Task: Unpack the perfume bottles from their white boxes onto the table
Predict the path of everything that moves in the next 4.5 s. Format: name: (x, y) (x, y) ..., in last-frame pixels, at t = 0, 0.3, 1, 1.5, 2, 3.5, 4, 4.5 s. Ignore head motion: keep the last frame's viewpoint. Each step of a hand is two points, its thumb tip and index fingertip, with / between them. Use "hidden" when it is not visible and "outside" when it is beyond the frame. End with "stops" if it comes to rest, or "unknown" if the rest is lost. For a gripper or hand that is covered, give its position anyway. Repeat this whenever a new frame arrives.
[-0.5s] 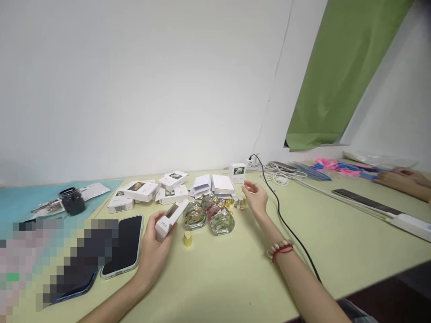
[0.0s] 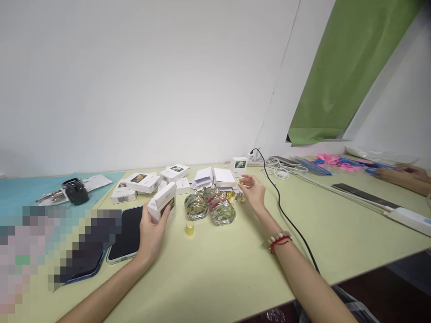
left hand: (169, 207)/(160, 199) (169, 207)/(159, 198) (169, 207)/(160, 198) (169, 206)/(159, 198) (169, 207)/(159, 198) (169, 206)/(160, 198) (169, 215)/(161, 195) (174, 216)/(162, 193)
right hand: (239, 182)/(243, 176) (238, 180)/(242, 175) (246, 192)/(248, 182) (247, 201)/(245, 188) (248, 196)/(238, 187) (244, 199)/(248, 204) (246, 196)/(247, 196) (248, 197)/(248, 196)

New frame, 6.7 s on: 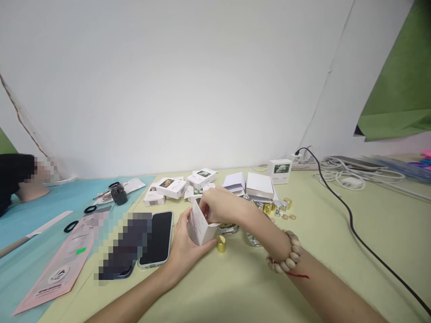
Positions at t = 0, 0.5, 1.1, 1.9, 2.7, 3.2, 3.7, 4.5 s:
white perfume box with yellow flower picture: (201, 225) (198, 223) (202, 214) (200, 209) (192, 218) (182, 218) (184, 217) (192, 215)
glass perfume bottle with gold neck: hidden hidden hidden (210, 187) (209, 204) (199, 222) (197, 222) (216, 237)
left hand: (214, 239)/(196, 209) (208, 232)/(190, 207) (206, 232)/(190, 202) (204, 228)/(187, 202) (205, 233)/(192, 209) (201, 235)/(192, 213) (200, 229)/(193, 211) (213, 247)/(210, 229)
right hand: (213, 218)/(204, 221) (207, 214)/(200, 216) (211, 205)/(210, 205) (215, 173)/(212, 169) (213, 187)/(214, 184) (201, 207)/(193, 202) (196, 220)/(196, 211) (216, 227)/(218, 219)

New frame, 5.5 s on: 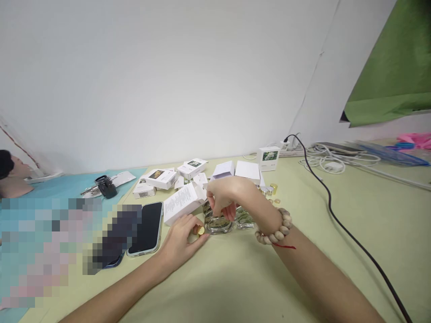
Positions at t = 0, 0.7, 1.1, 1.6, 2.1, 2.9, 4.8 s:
white perfume box with yellow flower picture: (182, 204) (182, 204) (182, 204) (187, 202) (182, 197) (171, 188) (187, 197)
gold bottle cap: (199, 231) (189, 216) (183, 211) (238, 201) (279, 194) stops
white cardboard insert: hidden hidden hidden hidden hidden (183, 167) (260, 182)
left hand: (206, 234)/(202, 233) (189, 222)/(185, 215) (182, 222)/(179, 226) (188, 217)/(180, 194) (186, 213)/(171, 191) (172, 201)/(156, 178) (186, 213)/(173, 185)
right hand: (220, 217)/(218, 218) (186, 228)/(183, 214) (182, 225)/(186, 218) unknown

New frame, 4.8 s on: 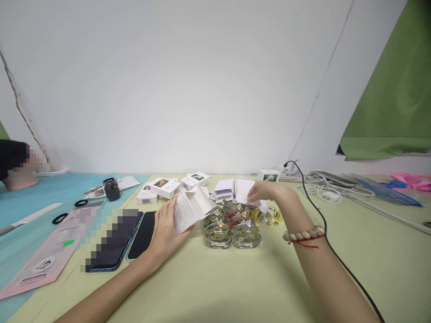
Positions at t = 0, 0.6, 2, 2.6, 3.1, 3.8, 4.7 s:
white perfume box with yellow flower picture: (191, 208) (164, 201) (201, 194) stops
white perfume box with green picture: (269, 177) (272, 180) (273, 179) (267, 182) (261, 185) (267, 149) (173, 234)
left hand: (188, 224)/(179, 195) (171, 206)/(170, 202) (205, 254)/(211, 259) (219, 281)/(218, 283) (218, 289)/(216, 288) (213, 273)/(219, 259) (191, 227)/(184, 211)
right hand: (249, 198)/(249, 195) (266, 183)/(265, 175) (259, 184)/(264, 171) unknown

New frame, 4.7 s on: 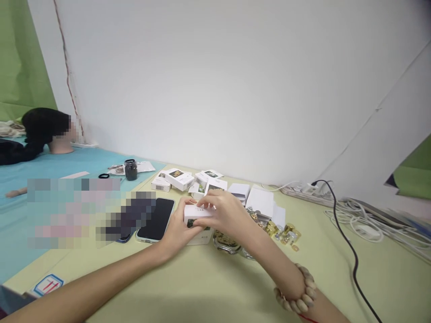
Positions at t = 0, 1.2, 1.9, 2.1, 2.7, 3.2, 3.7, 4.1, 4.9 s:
white perfume box with green picture: (198, 223) (197, 221) (206, 218) (208, 219) (212, 232) (212, 229) (208, 225) (212, 234) (210, 240)
left hand: (202, 223)/(197, 205) (201, 229)/(195, 201) (204, 227)/(202, 216) (203, 230)/(205, 220) (204, 238)/(208, 229) (205, 237)/(203, 231) (205, 233)/(201, 218) (207, 241)/(206, 238) (201, 233)/(211, 219)
right hand: (197, 221)/(201, 211) (197, 227)/(199, 210) (224, 207)/(235, 226) (225, 212)/(230, 224) (215, 226)/(211, 220) (217, 223)/(211, 218) (212, 219)/(221, 229) (217, 230)/(224, 234) (210, 226)/(210, 230)

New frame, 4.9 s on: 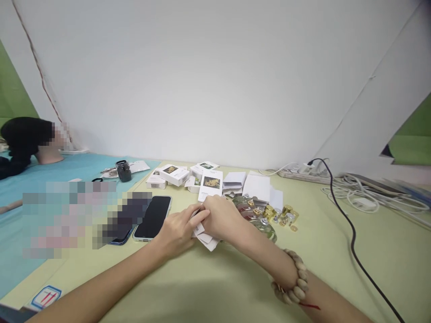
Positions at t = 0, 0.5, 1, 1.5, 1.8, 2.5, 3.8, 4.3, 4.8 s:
white perfume box with green picture: (204, 233) (203, 224) (201, 218) (196, 209) (181, 210) (179, 203) (183, 203) stops
glass perfume bottle with silver neck: hidden hidden hidden (207, 201) (211, 204) (204, 234) (203, 235) (204, 239) (202, 241)
small silver cap: hidden hidden hidden hidden hidden (210, 208) (206, 210) (240, 182) hidden
left hand: (198, 226)/(206, 212) (192, 218)/(204, 206) (191, 213)/(202, 198) (190, 210)/(198, 194) (187, 215)/(203, 201) (209, 254)/(210, 206) (215, 243)/(211, 234) (215, 242)/(207, 236) (208, 236)/(208, 231)
right hand: (206, 218)/(207, 222) (206, 211)/(206, 218) (204, 207)/(209, 215) (216, 192)/(219, 196) (220, 194)/(225, 197) (213, 221)/(218, 223) (204, 222)/(206, 216) (241, 187)/(245, 181) (305, 210)/(304, 208)

